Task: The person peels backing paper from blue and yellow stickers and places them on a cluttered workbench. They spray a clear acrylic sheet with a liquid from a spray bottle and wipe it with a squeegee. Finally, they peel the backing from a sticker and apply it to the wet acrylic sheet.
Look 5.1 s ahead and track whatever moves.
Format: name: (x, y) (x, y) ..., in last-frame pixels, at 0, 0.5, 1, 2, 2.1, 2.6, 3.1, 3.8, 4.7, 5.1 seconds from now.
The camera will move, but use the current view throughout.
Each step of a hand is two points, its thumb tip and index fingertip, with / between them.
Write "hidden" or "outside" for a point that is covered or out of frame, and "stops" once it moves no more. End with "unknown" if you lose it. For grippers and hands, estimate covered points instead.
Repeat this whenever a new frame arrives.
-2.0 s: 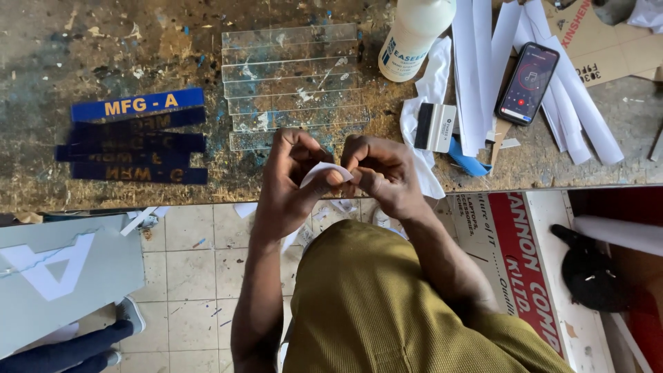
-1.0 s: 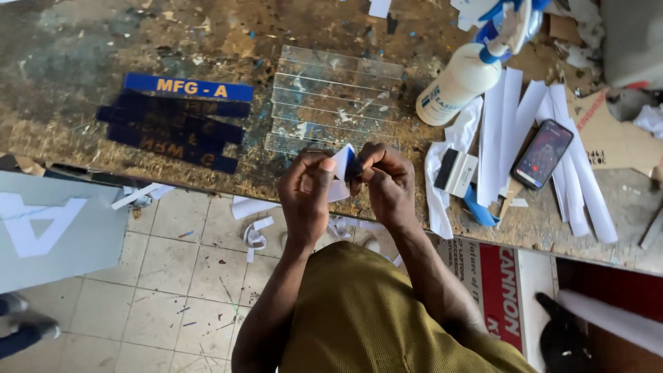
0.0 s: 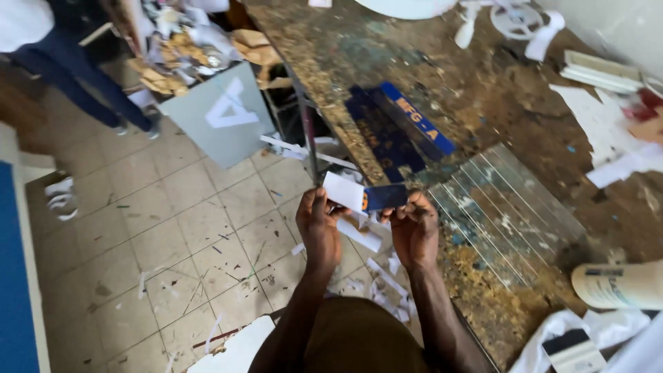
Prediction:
blue MFG - B sticker: (383, 198) (401, 277) (430, 282) (448, 232) (454, 236) (487, 254) (485, 255) (514, 309) (509, 321) (518, 312)
white backing paper strip: (344, 193) (367, 271) (395, 263) (361, 205) (363, 206) (364, 211) (363, 207) (379, 275) hidden hidden
left hand: (322, 189)/(327, 191) (355, 287)/(361, 287) (401, 266)/(402, 270) (338, 191)/(337, 191) (337, 191)/(337, 192) (331, 194)/(328, 199) (332, 191)/(331, 197) (362, 229)/(341, 207) (520, 286)/(518, 300) (526, 296)/(523, 301)
right hand: (405, 209)/(403, 204) (417, 288)/(413, 284) (453, 294)/(448, 288) (518, 262)/(515, 259) (526, 269)/(523, 264) (576, 301)/(573, 295) (577, 308)/(573, 305) (554, 317)/(548, 313) (527, 327)/(518, 324) (531, 315)/(522, 312)

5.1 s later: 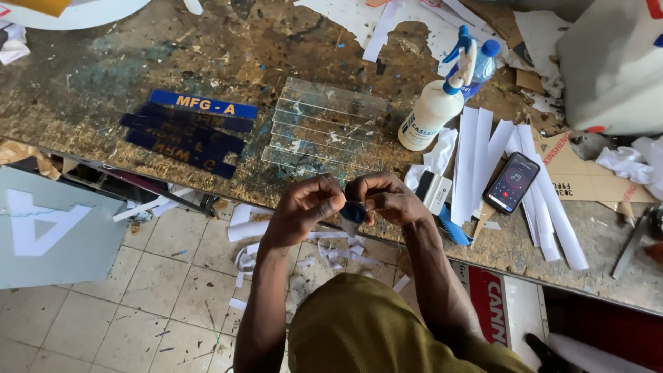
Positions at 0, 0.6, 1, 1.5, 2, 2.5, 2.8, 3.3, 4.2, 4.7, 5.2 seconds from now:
blue MFG - B sticker: (352, 214) (375, 144) (409, 115) (406, 75) (426, 69) (456, 44) (523, 27) (519, 9) outside outside outside
white spray bottle with blue trigger: (434, 111) (434, 111) (430, 108) (458, 149) (378, 191) (384, 207) (419, 196) (422, 190) (424, 168) (406, 181) (406, 176)
left hand: (343, 201)/(345, 206) (364, 109)/(365, 118) (388, 82)/(390, 93) (397, 18)/(394, 33) (431, 7)/(429, 16) outside outside outside outside outside outside
right hand: (364, 207)/(360, 210) (439, 117)/(460, 109) (439, 62)/(448, 46) (484, 116)/(496, 85) (464, 179)/(411, 163) (472, 178)/(422, 179) (498, 179)/(453, 177) (495, 174)/(449, 156) (490, 158)/(441, 149) (486, 161)/(434, 148) (488, 167)/(433, 147)

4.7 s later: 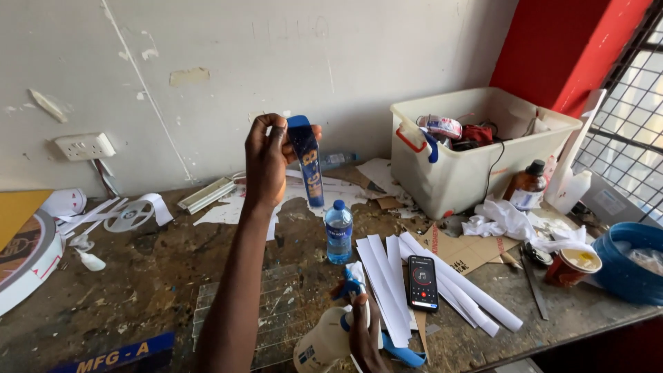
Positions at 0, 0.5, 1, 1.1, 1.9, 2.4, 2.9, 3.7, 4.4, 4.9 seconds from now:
blue MFG - B sticker: (309, 163) (304, 176) (313, 238) (311, 236) (293, 247) (276, 256) (268, 278) (235, 283) (213, 309) (227, 313)
white spray bottle with blue trigger: (330, 336) (328, 331) (334, 329) (335, 332) (354, 294) (335, 267) (328, 258) stops
left hand: (283, 120)/(284, 127) (291, 159)/(295, 160) (302, 191)/(305, 194) (303, 193)/(306, 195) (267, 215)/(274, 211) (263, 217)/(269, 217) (238, 245)/(243, 246) (203, 269)/(210, 257) (166, 275)/(181, 270) (172, 275)/(182, 274)
right hand: (367, 292)/(333, 297) (369, 297)/(333, 296) (379, 299)/(347, 305) (384, 307)/(359, 304) (384, 273)/(360, 259) (319, 232)/(327, 220) (310, 246)/(333, 211) (241, 296)/(246, 279) (252, 309)/(229, 332) (258, 348)/(249, 364)

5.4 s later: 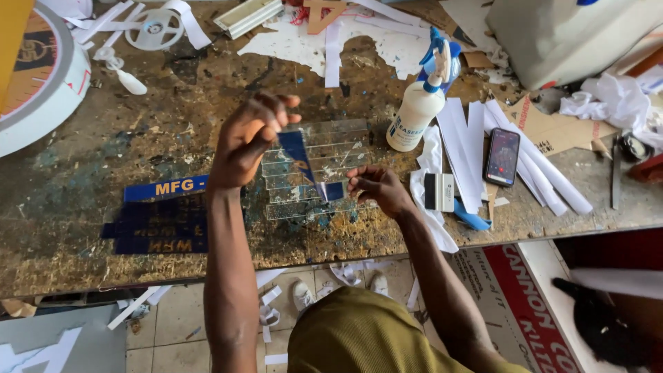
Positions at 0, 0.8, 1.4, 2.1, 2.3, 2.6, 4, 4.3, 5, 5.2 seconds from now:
blue MFG - B sticker: (309, 171) (301, 159) (313, 190) (323, 199) (324, 204) (326, 204) (329, 201) (322, 204) stops
left hand: (273, 129)/(279, 129) (271, 118)/(268, 119) (258, 172)/(260, 175) (268, 191)/(270, 192) (263, 193)/(266, 194) (255, 198)/(257, 193) (272, 216)/(253, 205) (264, 219)/(248, 209) (263, 219)/(252, 209) (266, 220)/(258, 213)
right hand: (353, 181)/(349, 176) (319, 192)/(316, 197) (366, 177)/(366, 179) (375, 189)/(376, 190) (376, 190)/(378, 192) (380, 189)/(381, 191) (381, 188)/(381, 190) (375, 193)/(375, 194) (382, 191)/(381, 193) (382, 191)/(382, 193)

